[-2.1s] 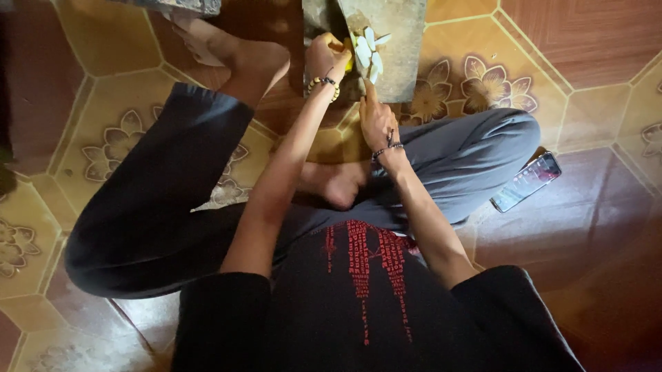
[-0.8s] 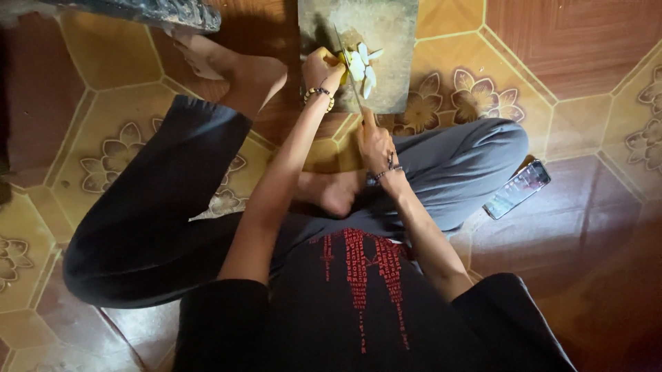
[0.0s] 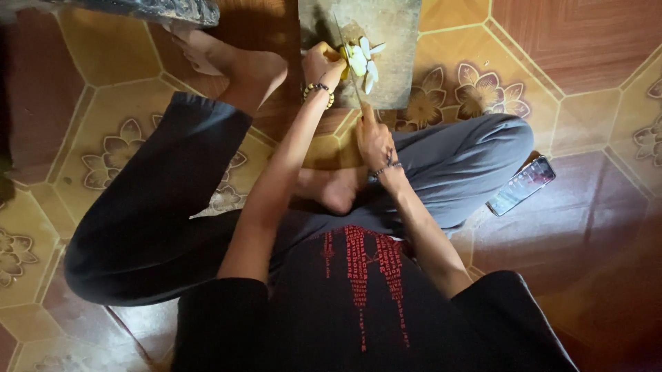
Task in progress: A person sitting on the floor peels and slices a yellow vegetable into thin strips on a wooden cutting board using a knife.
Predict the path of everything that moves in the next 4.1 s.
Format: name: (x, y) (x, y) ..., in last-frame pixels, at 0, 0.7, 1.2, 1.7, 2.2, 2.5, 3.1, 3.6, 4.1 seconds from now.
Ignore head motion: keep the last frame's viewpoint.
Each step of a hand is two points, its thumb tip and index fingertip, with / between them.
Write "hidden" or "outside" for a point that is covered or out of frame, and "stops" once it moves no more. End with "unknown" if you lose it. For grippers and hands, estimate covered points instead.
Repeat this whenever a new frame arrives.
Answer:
kitchen knife with red and black handle: (354, 80) (355, 84) (349, 54) (354, 80) (354, 61) (353, 81) (353, 71) (352, 72) (352, 83)
right hand: (359, 122)/(364, 101) (361, 129)/(366, 106) (356, 95)/(362, 72) (360, 123)/(362, 103) (360, 103)/(363, 79) (362, 126)/(365, 107) (359, 112)/(363, 91) (356, 110)/(362, 91) (362, 125)/(367, 102)

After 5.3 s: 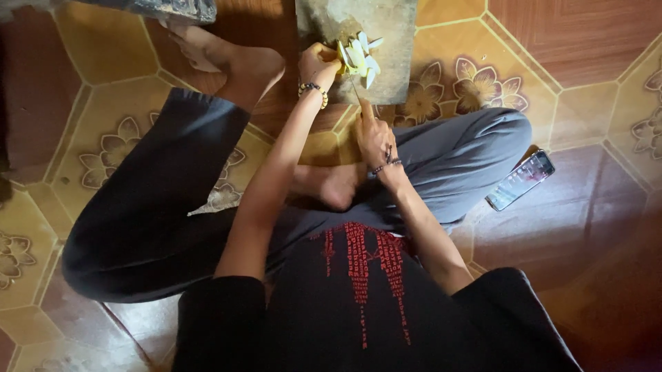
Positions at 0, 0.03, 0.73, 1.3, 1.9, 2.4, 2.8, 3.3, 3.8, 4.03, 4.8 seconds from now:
kitchen knife with red and black handle: (352, 79) (351, 79) (349, 76) (341, 60) (340, 63) (367, 63) (348, 85) (348, 85) (343, 61) (349, 84) (340, 61)
right hand: (358, 118)/(363, 100) (358, 120)/(362, 102) (354, 114)/(357, 96) (341, 106)/(347, 83) (337, 101)/(348, 79) (366, 104)/(371, 82) (355, 128)/(360, 106) (355, 126)/(359, 105) (350, 106)/(355, 86) (358, 123)/(361, 104) (346, 100)/(351, 79)

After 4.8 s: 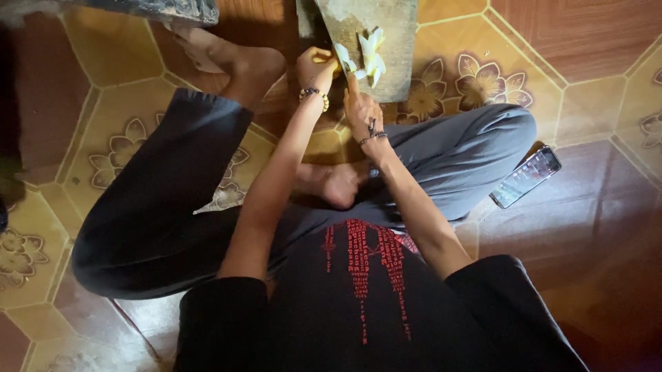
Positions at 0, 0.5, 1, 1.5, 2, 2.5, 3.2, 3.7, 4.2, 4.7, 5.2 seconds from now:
kitchen knife with red and black handle: (341, 56) (346, 74) (343, 59) (360, 59) (364, 74) (365, 77) (356, 84) (354, 84) (349, 90) (349, 89) (342, 62)
right hand: (348, 95)/(352, 74) (353, 112)/(357, 93) (348, 96)/(353, 78) (362, 92)/(376, 77) (370, 110)/(376, 97) (369, 113)/(379, 100) (362, 118)/(371, 103) (359, 120)/(372, 102) (360, 126)/(367, 116) (358, 130)/(367, 119) (348, 99)/(358, 88)

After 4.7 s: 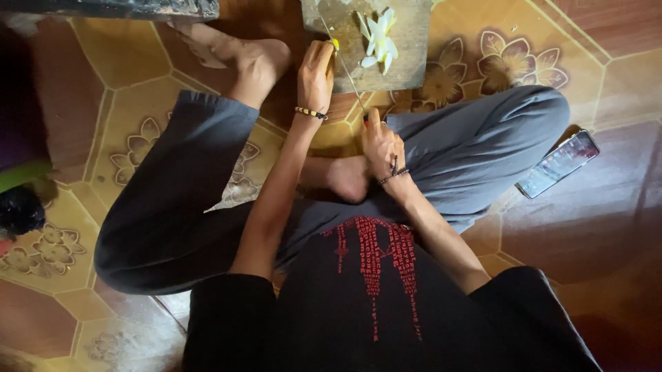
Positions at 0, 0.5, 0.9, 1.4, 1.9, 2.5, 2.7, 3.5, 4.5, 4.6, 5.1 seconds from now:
kitchen knife with red and black handle: (353, 85) (345, 56) (346, 72) (339, 51) (343, 72) (339, 50) (343, 67) (344, 60) (335, 47) (336, 44) (341, 65)
right hand: (363, 127)/(373, 115) (353, 95)/(363, 82) (355, 112)/(366, 93) (348, 86)/(354, 73) (349, 106)/(360, 97) (348, 85)/(362, 67) (350, 101)/(363, 89) (351, 95)/(361, 88) (342, 80)/(355, 64) (344, 80)/(360, 63) (345, 99)/(358, 86)

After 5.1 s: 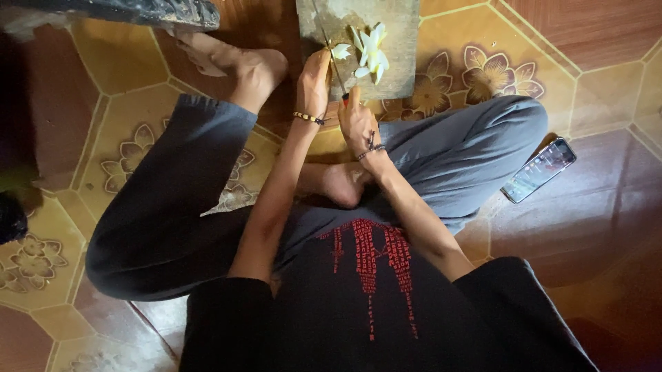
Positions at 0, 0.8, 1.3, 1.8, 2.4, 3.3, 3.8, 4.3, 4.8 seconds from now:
kitchen knife with red and black handle: (337, 70) (336, 70) (331, 54) (337, 69) (330, 58) (336, 69) (329, 57) (357, 57) (357, 71)
left hand: (328, 70)/(330, 48) (328, 67)/(327, 48) (329, 68)/(328, 47) (329, 66)/(326, 48) (328, 68)/(326, 48) (325, 66)/(326, 55) (326, 66)/(328, 51) (320, 66)/(316, 60) (322, 64)/(324, 48)
right hand: (341, 102)/(354, 90) (342, 104)/(359, 84) (339, 93)/(352, 74) (343, 103)/(359, 85) (337, 92)/(350, 80) (340, 101)/(352, 88) (337, 87)/(352, 69) (359, 93)/(370, 74) (362, 105)/(369, 95)

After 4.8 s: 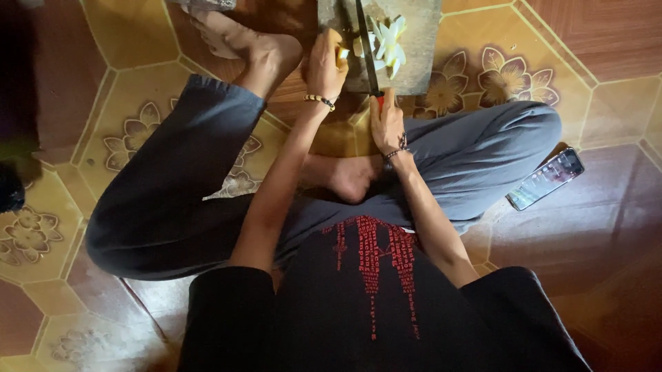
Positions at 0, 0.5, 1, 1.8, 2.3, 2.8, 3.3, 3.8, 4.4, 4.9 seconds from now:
kitchen knife with red and black handle: (370, 66) (364, 73) (353, 76) (366, 77) (352, 87) (348, 66) (346, 78) (343, 77) (352, 82) (344, 81)
yellow vegetable piece: (341, 55) (343, 56) (342, 52) (337, 61) (341, 61) (336, 59) (335, 61) (331, 66) (336, 58) (330, 62)
left hand: (334, 57)/(338, 41) (342, 58)/(344, 54) (340, 61)/(342, 53) (338, 57)/(331, 46) (335, 59)/(326, 60) (336, 59)/(330, 58) (334, 62)/(326, 61) stops
right hand: (372, 101)/(380, 92) (367, 106)/(381, 92) (362, 111)/(378, 97) (370, 112)/(382, 105) (361, 117)/(373, 100) (359, 96)/(371, 82) (356, 112)/(365, 100) (356, 104)/(366, 94) (363, 116)/(376, 100) (356, 111)/(365, 103)

